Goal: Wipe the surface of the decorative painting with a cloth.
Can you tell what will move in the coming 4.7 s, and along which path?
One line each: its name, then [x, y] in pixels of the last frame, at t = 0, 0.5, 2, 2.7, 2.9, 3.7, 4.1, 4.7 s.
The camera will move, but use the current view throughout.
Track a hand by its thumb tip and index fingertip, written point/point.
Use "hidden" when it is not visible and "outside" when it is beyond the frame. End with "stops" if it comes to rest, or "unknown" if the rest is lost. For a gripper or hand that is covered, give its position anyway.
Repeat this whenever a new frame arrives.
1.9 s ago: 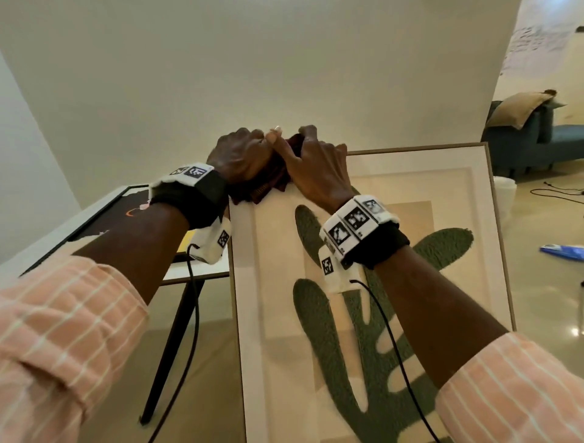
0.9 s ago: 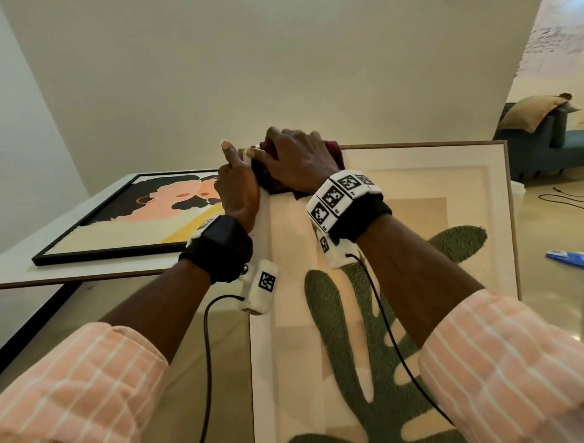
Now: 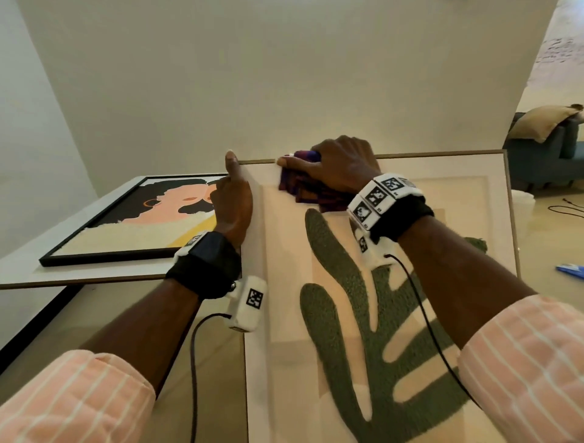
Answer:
purple and red checkered cloth: [312, 183] [334, 177] [393, 179] [432, 179] [415, 184] [486, 213] [395, 269] [378, 304]
wood-framed green leaf painting: [381, 329] [370, 323] [366, 320] [368, 319] [370, 319] [366, 318] [359, 321] [353, 322]
left hand: [229, 155]/[242, 177] [279, 138]/[256, 174] [317, 147]/[308, 163] [381, 139]/[366, 155] [376, 151]/[365, 163] [377, 174]/[362, 174] [367, 192]/[357, 185] [365, 206]/[350, 194]
right hand: [284, 161]/[325, 175] [313, 155]/[348, 171] [370, 152]/[395, 166] [420, 146]/[436, 164] [389, 170]/[411, 163] [516, 177]/[517, 200] [384, 254]/[394, 260] [371, 292]/[376, 286]

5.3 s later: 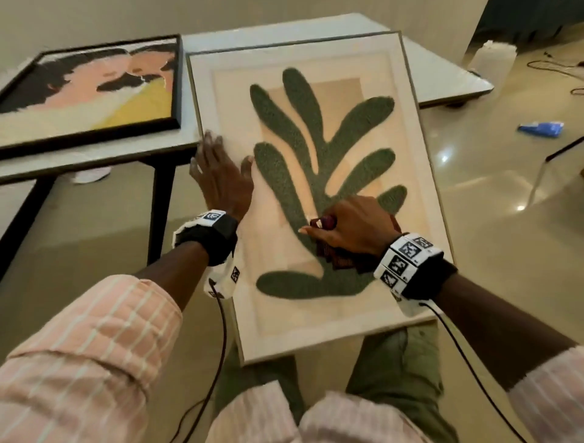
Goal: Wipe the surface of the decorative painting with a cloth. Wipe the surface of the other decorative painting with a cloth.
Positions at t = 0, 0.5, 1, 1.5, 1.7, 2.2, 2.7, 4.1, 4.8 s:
purple and red checkered cloth: [339, 247] [382, 289] [411, 222] [369, 118] [333, 137] [315, 108] [296, 108] [162, 130] [243, 186]
wood-framed green leaf painting: [319, 183] [327, 181] [333, 139] [312, 88] [306, 75] [293, 58] [288, 52] [287, 32] [287, 32]
black-framed painting of two women: [91, 91] [91, 91] [91, 91] [91, 91] [91, 91] [91, 91] [91, 91] [78, 86] [103, 101]
left hand: [247, 157]/[219, 140] [222, 180]/[218, 209] [234, 147]/[222, 153] [254, 144]/[221, 152] [264, 142]/[225, 127] [259, 117]/[224, 90] [230, 97]/[208, 88] outside outside/[7, 208]
right hand: [305, 226]/[346, 230] [307, 369]/[297, 284] [321, 261]/[313, 223] [308, 170]/[313, 152] [299, 144]/[292, 126] [289, 111]/[281, 90] [281, 92]/[283, 78] [141, 87]/[165, 104] [220, 125]/[249, 149]

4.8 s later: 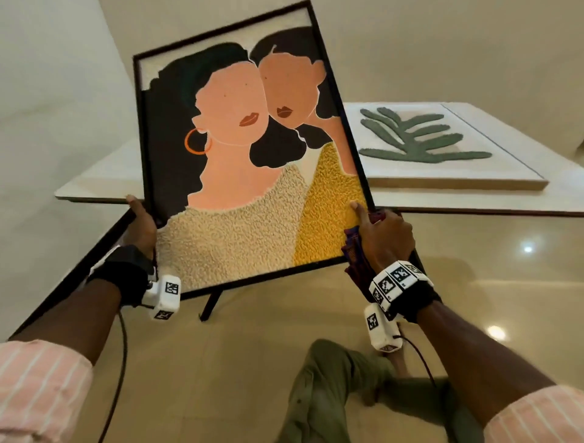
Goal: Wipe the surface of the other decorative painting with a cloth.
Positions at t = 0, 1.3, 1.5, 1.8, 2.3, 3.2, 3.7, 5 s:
purple and red checkered cloth: [358, 256] [507, 320] [419, 249] [361, 231] [352, 188] [326, 148] [317, 151] [399, 149]
black-framed painting of two women: [251, 155] [400, 265] [404, 268] [407, 260] stops
left hand: [127, 193]/[152, 222] [299, 265]/[284, 282] [320, 223]/[306, 234] [356, 199]/[362, 222] [323, 171]/[324, 182] [293, 178]/[293, 185] [309, 184]/[292, 172] [351, 173]/[296, 168]
right hand: [355, 199]/[370, 221] [527, 255]/[543, 288] [428, 203]/[435, 226] [365, 176]/[363, 203] [358, 187]/[372, 165] [314, 166]/[329, 143] [311, 163]/[326, 138] [384, 163]/[398, 140]

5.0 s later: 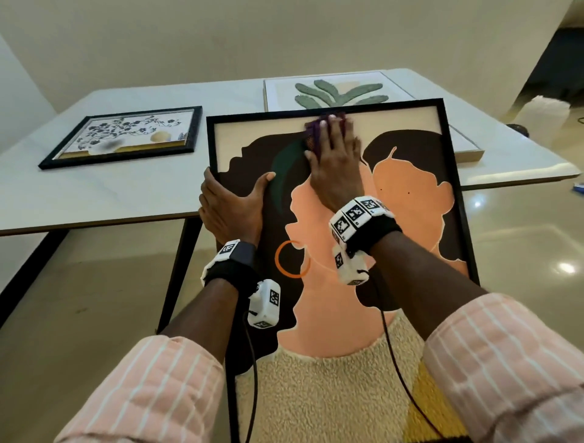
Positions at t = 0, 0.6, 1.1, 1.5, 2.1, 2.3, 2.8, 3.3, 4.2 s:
purple and red checkered cloth: [326, 133] [345, 135] [414, 127] [322, 163] [284, 178] [299, 181] [375, 161] [331, 187] [348, 205]
left hand: [271, 170]/[208, 169] [269, 171]/[208, 169] [267, 168]/[211, 169] [229, 177]/[211, 172] [257, 198]/[212, 190] [265, 199]/[211, 189] [278, 201]/[217, 190] [267, 198]/[217, 190] [290, 238]/[222, 223]
right hand: [310, 152]/[325, 123] [340, 152]/[347, 122] [403, 133]/[427, 112] [303, 174]/[321, 147] [285, 192]/[288, 162] [296, 198]/[300, 166] [360, 172]/[381, 147] [327, 208]/[335, 176] [336, 221]/[354, 195]

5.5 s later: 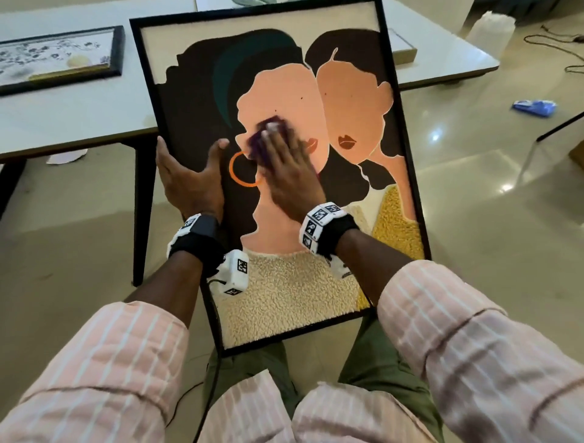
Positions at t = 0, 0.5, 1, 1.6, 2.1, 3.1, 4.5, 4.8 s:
purple and red checkered cloth: [270, 142] [231, 167] [276, 170] [381, 139] [257, 220] [360, 162] [294, 223] [324, 210]
black-framed painting of two women: [287, 164] [295, 165] [295, 168] [291, 171] [299, 169] [293, 170] stops
left hand: [220, 139]/[160, 139] [205, 162]/[166, 166] [258, 184]/[179, 185] [258, 183]/[180, 187] [191, 189]/[169, 185] [270, 199]/[188, 199] [273, 222]/[194, 217] [276, 222]/[196, 219]
right hand: [268, 164]/[269, 132] [231, 186]/[227, 158] [277, 190]/[277, 157] [373, 152]/[389, 126] [227, 246]/[209, 213] [357, 178]/[368, 150] [299, 246]/[289, 216] [324, 223]/[325, 192]

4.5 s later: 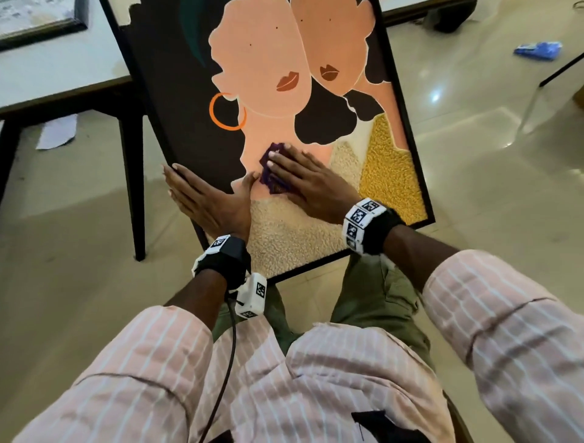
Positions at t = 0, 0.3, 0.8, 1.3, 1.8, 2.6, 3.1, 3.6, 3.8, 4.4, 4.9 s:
purple and red checkered cloth: [278, 168] [308, 153] [377, 139] [249, 205] [299, 165] [380, 149] [370, 171] [345, 199] [348, 168] [263, 227] [307, 226]
left hand: [257, 167]/[177, 168] [259, 167]/[179, 169] [261, 165]/[183, 166] [178, 190]/[168, 168] [244, 178]/[185, 177] [260, 171]/[187, 174] [260, 173]/[186, 174] [256, 172]/[185, 172] [257, 177]/[191, 175] [178, 196]/[201, 197] [176, 188]/[173, 186]
right hand: [285, 191]/[273, 162] [310, 167]/[309, 135] [358, 150]/[381, 133] [233, 241]/[207, 210] [291, 189]/[296, 156] [367, 168]/[386, 142] [370, 198]/[367, 167] [365, 226]/[337, 189] [356, 200]/[345, 162] [256, 254]/[214, 231] [319, 249]/[282, 237]

